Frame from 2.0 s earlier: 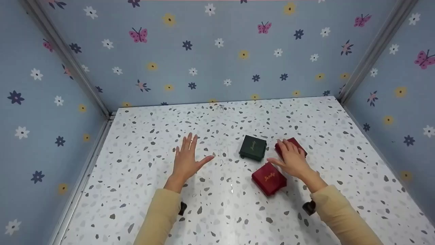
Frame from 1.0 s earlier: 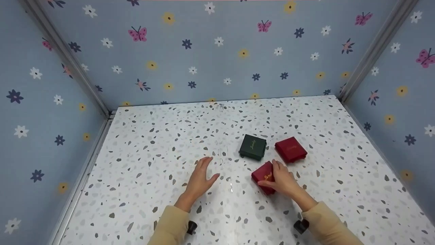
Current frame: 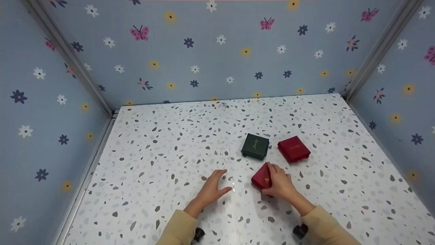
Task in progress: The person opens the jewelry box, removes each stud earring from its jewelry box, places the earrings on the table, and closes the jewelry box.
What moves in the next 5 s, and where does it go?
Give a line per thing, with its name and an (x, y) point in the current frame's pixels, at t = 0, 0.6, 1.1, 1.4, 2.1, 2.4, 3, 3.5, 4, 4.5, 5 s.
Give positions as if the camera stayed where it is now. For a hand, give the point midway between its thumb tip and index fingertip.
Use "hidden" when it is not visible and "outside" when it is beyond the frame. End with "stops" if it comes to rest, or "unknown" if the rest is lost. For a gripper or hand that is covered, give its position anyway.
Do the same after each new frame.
red jewelry box lid with gold lettering: (264, 178) (256, 182) (250, 186) (247, 188) (245, 189) (245, 189) (245, 189) (247, 188) (250, 185) (259, 183) (270, 185)
red jewelry box base with black lining: hidden hidden hidden hidden hidden hidden hidden (242, 201) (243, 200) (243, 191) (247, 190)
left hand: (224, 175) (228, 179) (230, 182) (230, 184) (229, 185) stops
right hand: (259, 173) (250, 178) (243, 183) (241, 185) (239, 186) (239, 186) (239, 186) (240, 184) (242, 182) (251, 179) (263, 182)

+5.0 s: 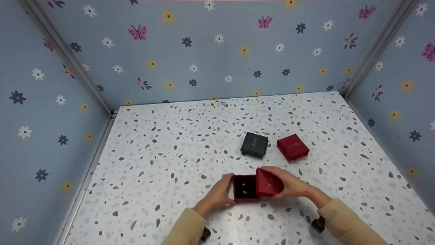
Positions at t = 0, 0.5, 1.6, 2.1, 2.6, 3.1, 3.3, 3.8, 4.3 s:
red jewelry box lid with gold lettering: (269, 182) (276, 187) stops
right hand: (262, 180) (268, 184) (265, 182) (254, 178) (249, 179) (248, 183) stops

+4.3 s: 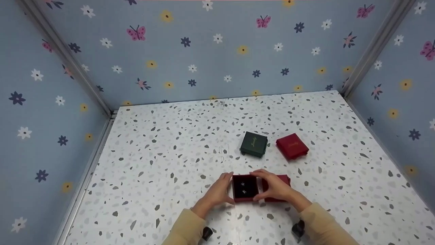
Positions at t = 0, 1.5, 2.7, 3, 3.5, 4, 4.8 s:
small silver stud earring: (243, 184) (243, 184) (244, 185) (243, 185) (242, 185) (239, 176) (231, 158)
left hand: (229, 184) (238, 179) (238, 181) (238, 180) (237, 179) (234, 172) (226, 153)

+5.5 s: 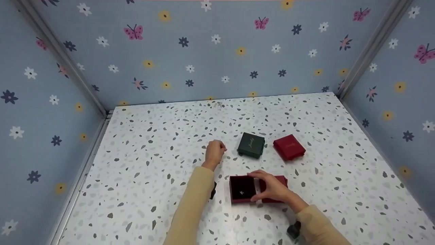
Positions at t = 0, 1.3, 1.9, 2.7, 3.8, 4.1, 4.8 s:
left hand: (220, 146) (219, 146) (219, 144) (223, 153) (236, 179) (237, 184) (238, 188)

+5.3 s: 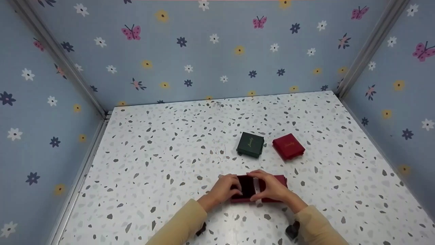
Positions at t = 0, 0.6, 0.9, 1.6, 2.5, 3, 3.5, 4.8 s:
small silver stud earring: (241, 193) (241, 192) (241, 192) (235, 177) (228, 164) (226, 160) (224, 160) hidden
left hand: (237, 189) (236, 188) (236, 187) (230, 172) (223, 159) (220, 155) (219, 155) (219, 159)

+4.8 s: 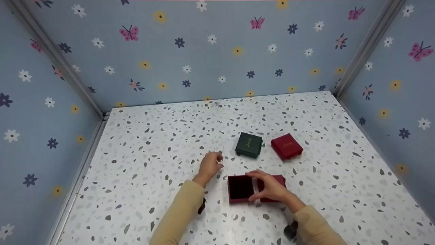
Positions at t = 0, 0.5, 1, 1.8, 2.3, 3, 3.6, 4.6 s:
left hand: (217, 159) (222, 169) (223, 179) (227, 185) stops
right hand: (242, 183) (242, 183) (243, 183) (242, 183) (243, 182) (249, 180) (260, 184) (257, 184)

